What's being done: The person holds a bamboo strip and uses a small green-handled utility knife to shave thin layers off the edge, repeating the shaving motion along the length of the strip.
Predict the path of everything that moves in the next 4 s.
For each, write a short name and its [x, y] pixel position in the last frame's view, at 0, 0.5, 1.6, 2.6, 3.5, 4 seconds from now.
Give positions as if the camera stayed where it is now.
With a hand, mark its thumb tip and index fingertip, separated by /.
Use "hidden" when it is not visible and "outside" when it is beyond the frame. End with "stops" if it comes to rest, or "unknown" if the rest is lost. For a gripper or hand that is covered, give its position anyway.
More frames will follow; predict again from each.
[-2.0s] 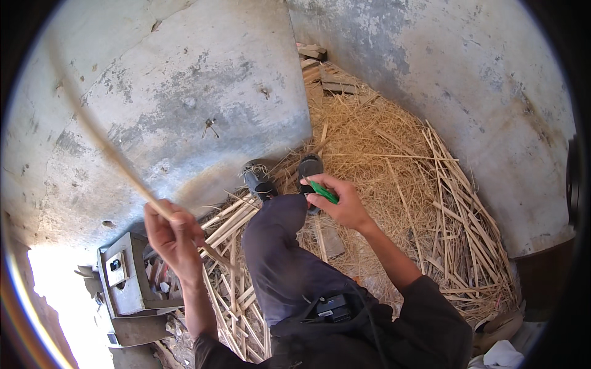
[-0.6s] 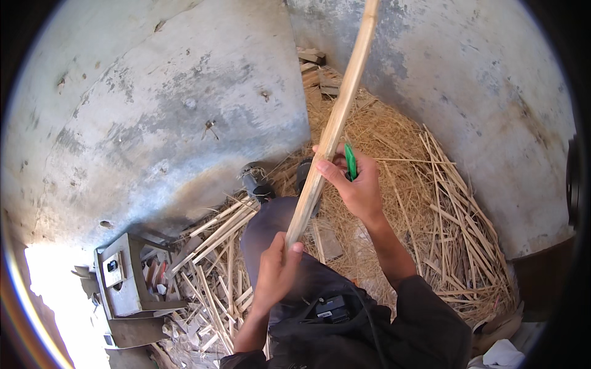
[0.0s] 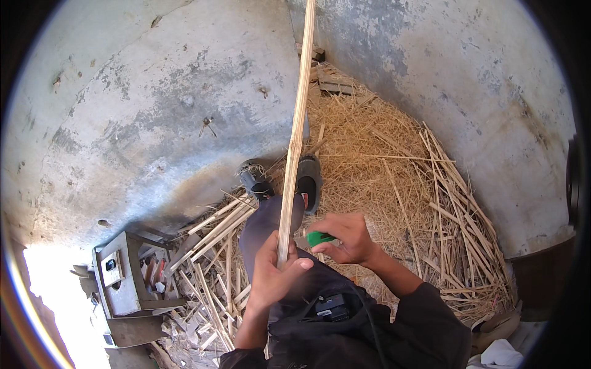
long bamboo strip: [300, 111] [320, 110] [317, 111] [346, 129] [359, 117] [377, 120]
green utility knife: [319, 238] [314, 243] [314, 239] [366, 176] [356, 190] [355, 195]
left hand: [310, 260]/[294, 250] [314, 264]/[302, 251] [317, 264]/[300, 258] [306, 280]/[295, 282] [300, 269]/[286, 272] [303, 261]/[292, 254]
right hand: [310, 249]/[313, 229] [307, 255]/[306, 233] [308, 250]/[311, 226] [346, 185]/[350, 172] [331, 190]/[324, 176] [338, 198]/[330, 189]

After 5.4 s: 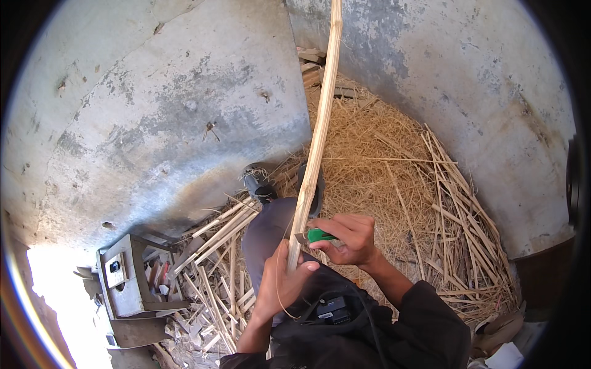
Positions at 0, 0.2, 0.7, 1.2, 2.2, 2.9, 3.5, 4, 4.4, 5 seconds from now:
long bamboo strip: [323, 118] [331, 127] [327, 128] [315, 112] [354, 120] [334, 121] [334, 122] [335, 123] [337, 125] [347, 147]
green utility knife: [319, 235] [332, 215] [328, 217] [352, 220] [356, 190] [343, 216] [331, 217] [331, 214] [333, 212] [362, 172]
left hand: [318, 263]/[302, 254] [313, 262]/[301, 265] [301, 261]/[302, 272] [298, 250]/[287, 259] [308, 263]/[295, 266] [298, 266]/[302, 264] [302, 268]/[297, 273] [302, 269]/[293, 273] [302, 269]/[294, 273] [300, 281]/[294, 280]
right hand: [309, 244]/[314, 223] [317, 226]/[323, 207] [315, 226]/[322, 211] [323, 225]/[326, 215] [343, 211]/[346, 217] [332, 228]/[334, 202] [322, 228]/[329, 210] [322, 224]/[330, 207] [324, 221]/[332, 204] [351, 172]/[357, 163]

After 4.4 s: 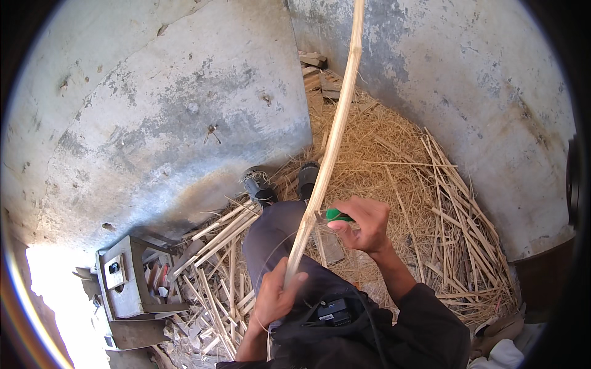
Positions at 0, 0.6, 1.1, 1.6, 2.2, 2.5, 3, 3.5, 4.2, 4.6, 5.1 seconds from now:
long bamboo strip: [339, 129] [349, 151] [359, 170] [253, 139] [217, 116] [293, 103] [303, 109] [255, 93] [141, 205] [159, 228] [257, 267]
green utility knife: [335, 215] [364, 176] [395, 136] [404, 160] [362, 186] [328, 174] [326, 180] [334, 185] [322, 223] [354, 196] [376, 190]
left hand: [304, 271]/[295, 275] [302, 284]/[295, 282] [295, 301]/[283, 298] [253, 266]/[245, 274] [241, 238]/[244, 241] [275, 233]/[273, 235] [282, 237]/[282, 237] [272, 237]/[276, 236] [278, 225]/[273, 215] [258, 291]/[237, 281] [253, 270]/[242, 264]
right hand: [326, 224]/[334, 207] [353, 176]/[359, 167] [390, 133]/[387, 134] [400, 162]/[410, 149] [348, 187]/[343, 178] [312, 178]/[299, 172] [303, 192]/[300, 193] [331, 174]/[308, 167] [299, 231]/[298, 242] [328, 209]/[323, 211] [358, 208]/[356, 204]

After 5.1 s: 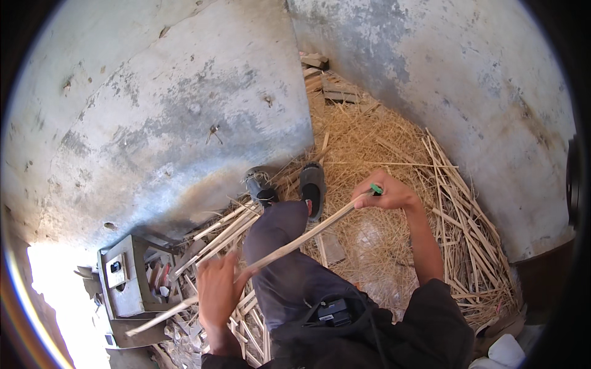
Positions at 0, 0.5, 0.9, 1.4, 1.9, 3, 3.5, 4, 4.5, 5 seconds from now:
long bamboo strip: [257, 266] [278, 244] [288, 243] [289, 248] [288, 252] [291, 257] [297, 278] [291, 261] stops
green utility knife: [375, 190] [376, 169] [324, 226] [326, 223] [326, 220] [323, 228] [401, 155] [326, 227] [328, 234] [326, 232]
left hand: [252, 269]/[242, 263] [268, 254]/[266, 270] [282, 252]/[284, 269] [287, 258]/[287, 270] [284, 261]/[286, 279] [289, 266]/[289, 276] [290, 286]/[290, 295] [286, 265]/[293, 271] [294, 267]/[290, 251] [293, 268]/[290, 255]
right hand: [356, 208]/[355, 204] [362, 175]/[370, 151] [319, 237]/[322, 217] [320, 234]/[323, 213] [321, 228]/[326, 210] [314, 237]/[323, 222] [385, 152]/[388, 155] [318, 235]/[326, 221] [317, 244]/[327, 228] [315, 241]/[327, 226]

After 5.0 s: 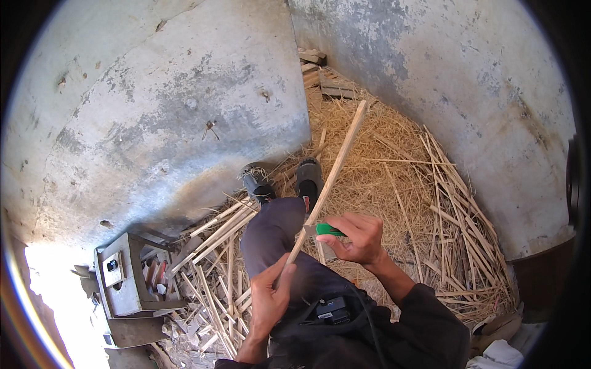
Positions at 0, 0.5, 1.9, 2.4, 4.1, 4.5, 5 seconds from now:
green utility knife: [327, 230] [336, 215] [357, 174] [321, 224] [351, 188] [330, 231] [328, 239]
left hand: [293, 266]/[289, 253] [290, 271]/[287, 260] [278, 271]/[284, 270] [283, 266]/[293, 267] [276, 273]/[290, 286] [283, 266]/[295, 286] [283, 262]/[295, 284]
right hand: [316, 239]/[327, 223] [328, 218]/[338, 206] [348, 175]/[345, 175] [312, 233]/[318, 218] [345, 187]/[340, 187] [320, 241]/[327, 226] [318, 250]/[324, 234]

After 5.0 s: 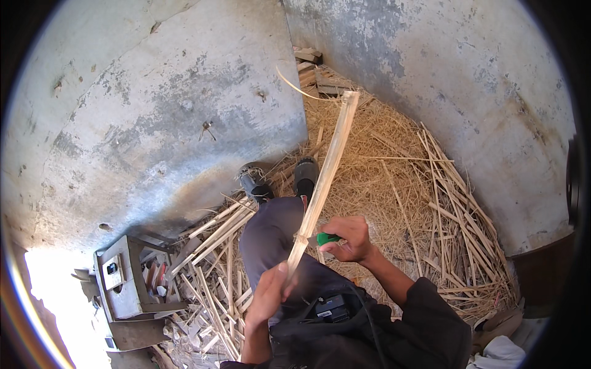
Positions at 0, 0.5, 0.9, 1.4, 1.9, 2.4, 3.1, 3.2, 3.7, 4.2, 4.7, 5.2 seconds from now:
long bamboo strip: [292, 264] [286, 265] [284, 265] [288, 274] [282, 274] [289, 263] [288, 266] [285, 266] [288, 278] [278, 271] [267, 262] [268, 267]
green utility knife: [326, 238] [322, 239] [320, 236] [347, 193] [393, 153] [331, 223] [333, 217] [332, 215] [371, 160] [358, 175] [384, 162] [392, 158]
left hand: [281, 262]/[294, 284] [276, 266]/[285, 282] [274, 267]/[284, 283] [281, 278]/[287, 292] [274, 280]/[277, 292] [282, 265]/[284, 277] [278, 267]/[282, 283] [276, 268]/[281, 282] [278, 282]/[283, 297] [272, 273]/[277, 288] [264, 265]/[260, 276] [263, 267]/[262, 279]
right hand: [316, 250]/[322, 233] [313, 248]/[322, 232] [311, 245]/[321, 230] [344, 190]/[351, 178] [389, 143]/[385, 149] [323, 232]/[329, 218] [323, 224]/[332, 210] [322, 223]/[331, 209] [361, 157]/[365, 152] [350, 173]/[347, 178] [376, 153]/[365, 143] [393, 142]/[379, 145]

